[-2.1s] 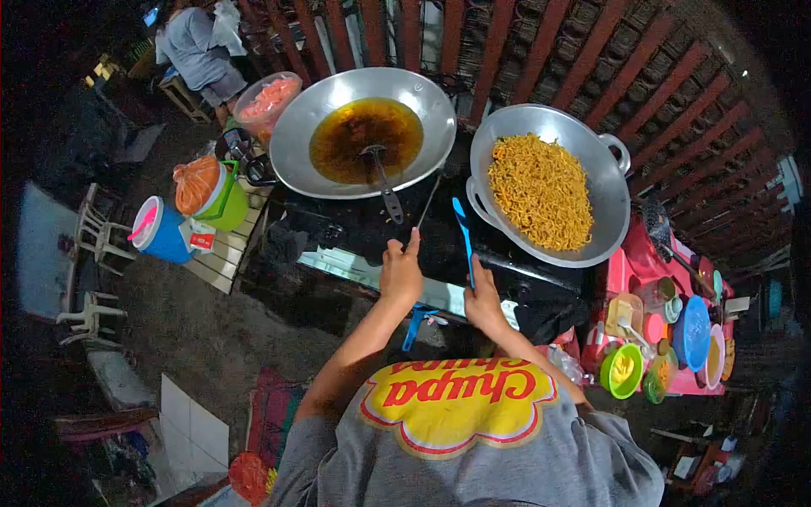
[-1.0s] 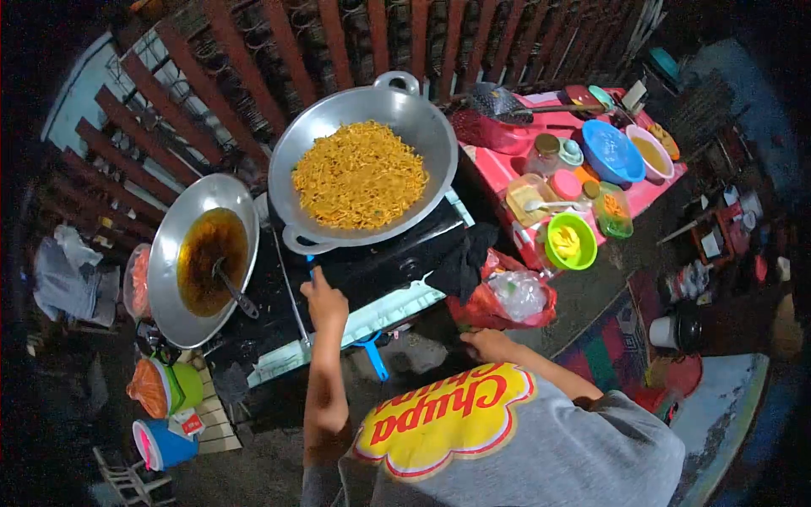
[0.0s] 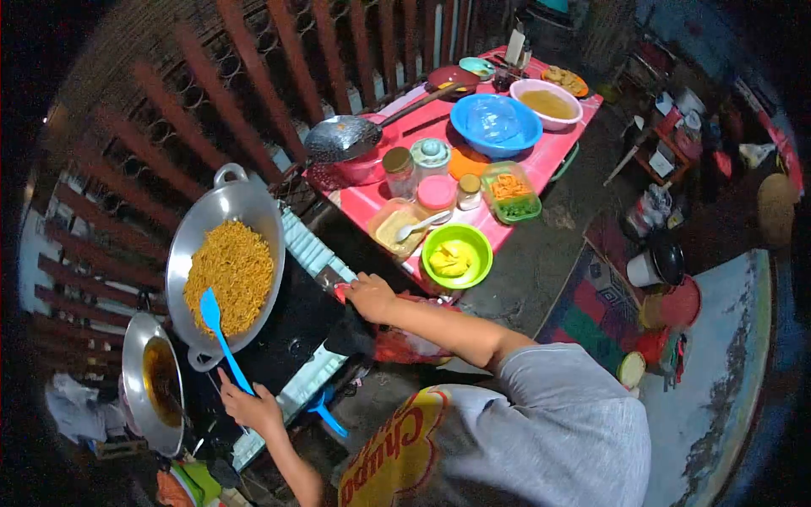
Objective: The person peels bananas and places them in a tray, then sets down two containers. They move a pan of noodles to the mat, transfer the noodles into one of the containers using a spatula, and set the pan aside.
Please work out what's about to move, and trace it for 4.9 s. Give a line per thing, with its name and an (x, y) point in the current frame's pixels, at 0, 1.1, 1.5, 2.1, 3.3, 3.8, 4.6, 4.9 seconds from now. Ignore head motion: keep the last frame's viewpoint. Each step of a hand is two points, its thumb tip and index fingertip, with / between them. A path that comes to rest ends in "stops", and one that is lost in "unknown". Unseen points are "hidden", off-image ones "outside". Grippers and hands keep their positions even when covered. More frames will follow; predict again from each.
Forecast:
blue plastic spatula: (226, 345) outside hidden hidden hidden hidden hidden hidden
black cloth: (351, 327) outside outside (475, 492) (467, 440) (476, 419) (475, 431) (474, 432)
left hand: (251, 390)/(219, 371) outside outside outside (476, 463)/(480, 456) (474, 439)/(482, 437) (478, 452)/(476, 448) (478, 454)/(479, 448)
right hand: (360, 304)/(349, 294) outside outside outside (472, 504)/(471, 506) (483, 504)/outside outside outside

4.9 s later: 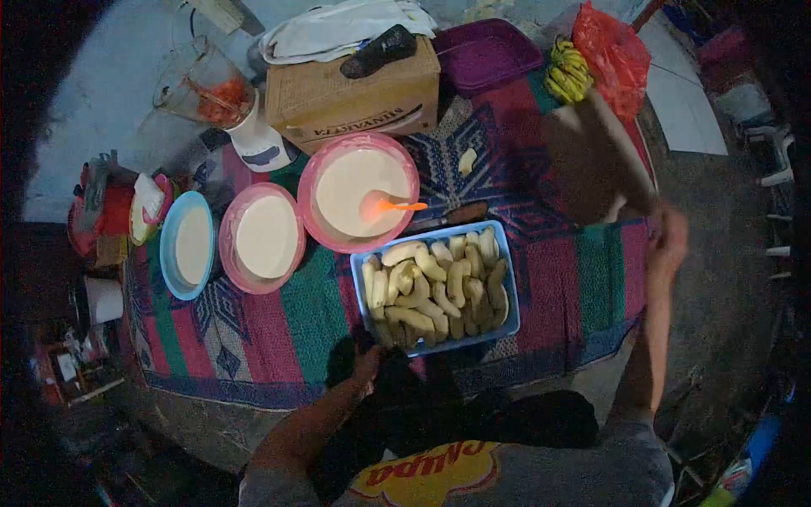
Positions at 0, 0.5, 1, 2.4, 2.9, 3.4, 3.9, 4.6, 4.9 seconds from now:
black cloth: (376, 349) (381, 354) (377, 346) (460, 334) (493, 221) (436, 260) (463, 229) stops
brown wrapping paper sheet: (598, 158) (590, 287) (590, 287) (590, 287) (590, 287) (590, 287) (576, 281) (557, 146) (507, 135)
blue tray of peeled bananas: (435, 289) (435, 287) (436, 290) (472, 244) (505, 142) (437, 139) stops
peeled banana piece: (468, 161) (468, 161) (465, 158) (413, 58) stops
knife with wooden handle: (449, 217) (449, 217) (449, 217) (569, 234) (554, 213) (611, 240) (600, 222) (515, 117) (499, 105)
left hand: (385, 348)/(380, 345) (382, 352)/(389, 353) (384, 353)/(389, 359) (450, 327)/(458, 326) (493, 208)/(497, 204) (419, 280)/(415, 251) (450, 242)/(441, 217) (451, 245)/(441, 217) (454, 247)/(442, 216)
right hand: (660, 220)/(660, 203) (519, 205)/(518, 190) (474, 161)/(465, 146) (558, 255)/(560, 248) (537, 218)/(532, 208) (595, 263)/(610, 255) (588, 251)/(602, 236) (523, 120)/(516, 106) (493, 109)/(498, 95)

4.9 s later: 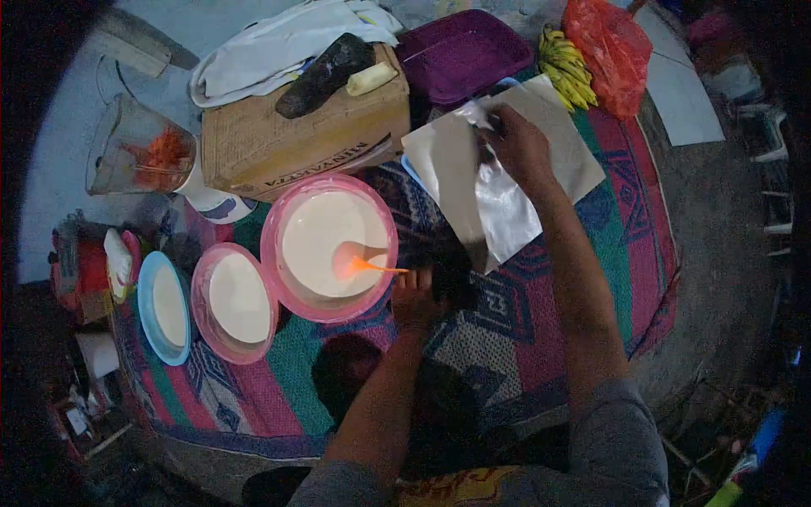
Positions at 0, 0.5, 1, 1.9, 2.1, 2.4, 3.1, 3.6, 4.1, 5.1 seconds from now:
black cloth: (446, 279) (452, 281) (443, 280) (448, 296) (400, 365) (295, 362) (329, 377) (334, 429) (341, 474) outside
brown wrapping paper sheet: (502, 171) (499, 195) stops
knife with wooden handle: (488, 124) (499, 177) stops
purple plastic container: (464, 56) (464, 56) (467, 55) (434, 429) (405, 434) (533, 377) (563, 349) (547, 375) stops
purple plastic container: hidden hidden hidden (435, 417) (405, 420) (396, 381) (417, 373) (393, 413) (403, 428) (394, 411)
left hand: (444, 298)/(427, 265) (442, 292)/(428, 266) (442, 297)/(428, 267) (427, 310)/(419, 279) (384, 376)/(386, 342) (294, 378)/(279, 351) (361, 407)/(333, 381) (342, 440)/(330, 422) (350, 466)/(339, 461) outside
right hand: (482, 135)/(487, 114) (511, 125)/(514, 108) (475, 67)/(466, 69) (491, 403)/(477, 381) (437, 397)/(420, 384) (599, 362)/(601, 344) (535, 398)/(539, 374) (488, 417)/(500, 388) (420, 478)/(409, 465) (431, 442)/(442, 417)

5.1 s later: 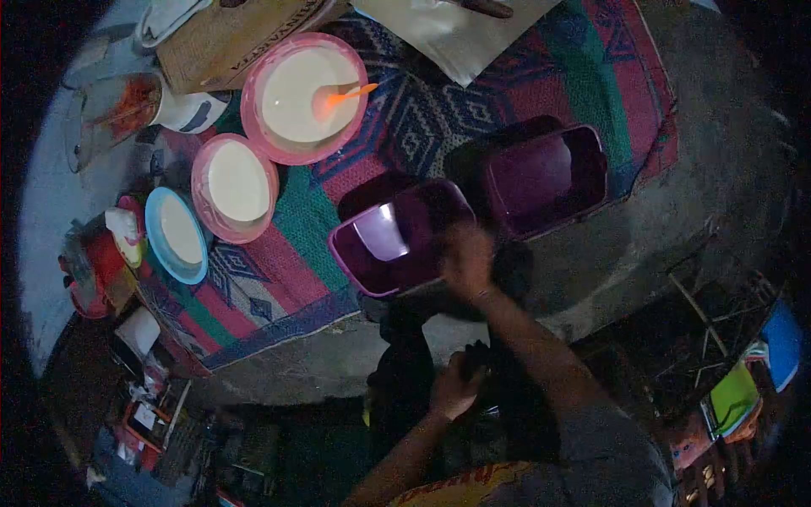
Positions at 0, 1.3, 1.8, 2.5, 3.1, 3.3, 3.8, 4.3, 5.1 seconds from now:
black cloth: (475, 361) (481, 363) (481, 365) (497, 427) outside outside outside outside outside
purple plastic container: (403, 237) (403, 237) (417, 241) (475, 268) stops
left hand: (478, 366)/(463, 353) (490, 371)/(473, 357) (491, 371)/(477, 355) (506, 453)/(468, 421) outside outside outside outside outside
right hand: (445, 262)/(450, 232) (516, 235)/(521, 214) (481, 251)/(492, 228) (585, 394)/(587, 382) outside outside outside outside outside

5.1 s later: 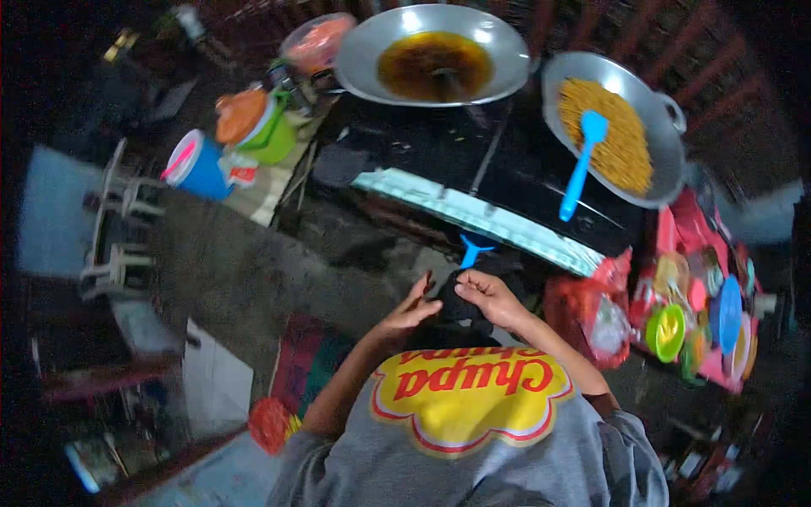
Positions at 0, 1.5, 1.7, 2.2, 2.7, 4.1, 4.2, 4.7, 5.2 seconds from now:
two-handled metal wok: (613, 128) (613, 128) (613, 128) (615, 129) (617, 126) (567, 257) (563, 266) (549, 280) (548, 281)
pile of fried noodles: (607, 136) (607, 136) (607, 136) (611, 133) (612, 131) (576, 261) (572, 271) (560, 283) (554, 274)
black cloth: (454, 302) (509, 190) (544, 173) (556, 138) (554, 134) (626, 304) (625, 303) (602, 295) (604, 303)
dark grey cloth: (340, 166) (721, 222) (713, 166) (673, 129) (679, 122) (491, 183) (487, 208) (487, 255) hidden
left hand: (437, 302)/(435, 277) (459, 164)/(501, 166) (527, 148)/(535, 163) (533, 105)/(555, 114) (528, 102)/(527, 121) (628, 301)/(618, 302) (622, 302)/(618, 298) (606, 283)/(604, 289) (599, 301)/(602, 303)
right hand: (458, 288)/(459, 293) (748, 216)/(736, 199) (731, 147)/(720, 145) (674, 103)/(678, 106) (677, 96)/(678, 96) (498, 204)/(479, 197) (492, 232)/(476, 227) (497, 286)/(487, 285) (485, 291)/(475, 290)

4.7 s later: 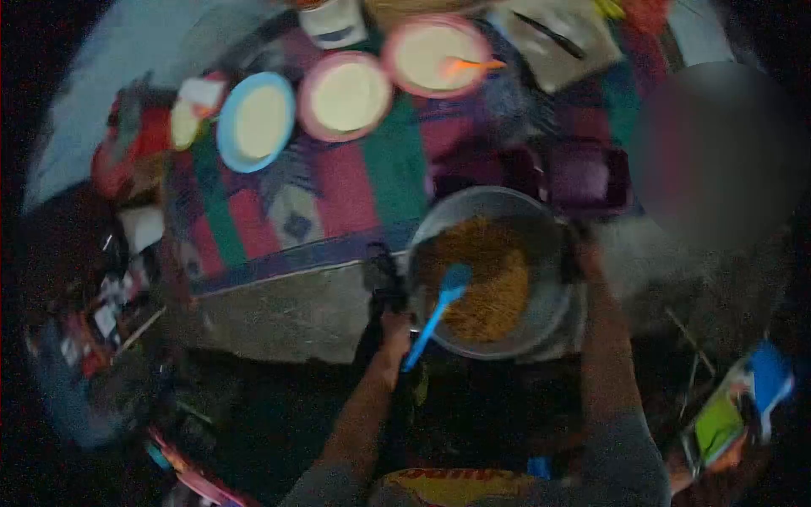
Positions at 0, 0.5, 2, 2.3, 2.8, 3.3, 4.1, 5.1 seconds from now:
blue plastic spatula: (437, 314) (437, 314) (437, 314) (477, 217) (519, 337) (483, 315) (486, 281) (507, 225)
two-handled metal wok: (489, 271) (488, 271) (487, 290) (486, 290) (482, 290) (484, 293) (489, 297) (488, 301)
pile of fried noodles: (475, 279) (490, 284) (476, 291) (466, 289) (473, 289) (473, 283) (476, 256) (477, 224)
black cloth: (397, 302) (402, 303) (407, 319) (406, 319) (407, 316) (407, 319) (410, 317) (404, 321)
dark grey cloth: (574, 247) hidden (574, 212) (586, 208) stops
left hand: (408, 320)/(401, 310) (414, 303)/(401, 300) (416, 316)/(400, 323) (416, 315)/(399, 319) (414, 314)/(402, 315) (421, 324)/(406, 325) (419, 333)/(403, 321) (415, 324)/(417, 339)
right hand: (573, 230)/(573, 220) (564, 210)/(568, 201) (559, 219)/(570, 212) (468, 222)/(471, 218) (513, 354)/(513, 335) (474, 341)/(478, 314) (475, 318)/(482, 304) (505, 260)/(510, 266)

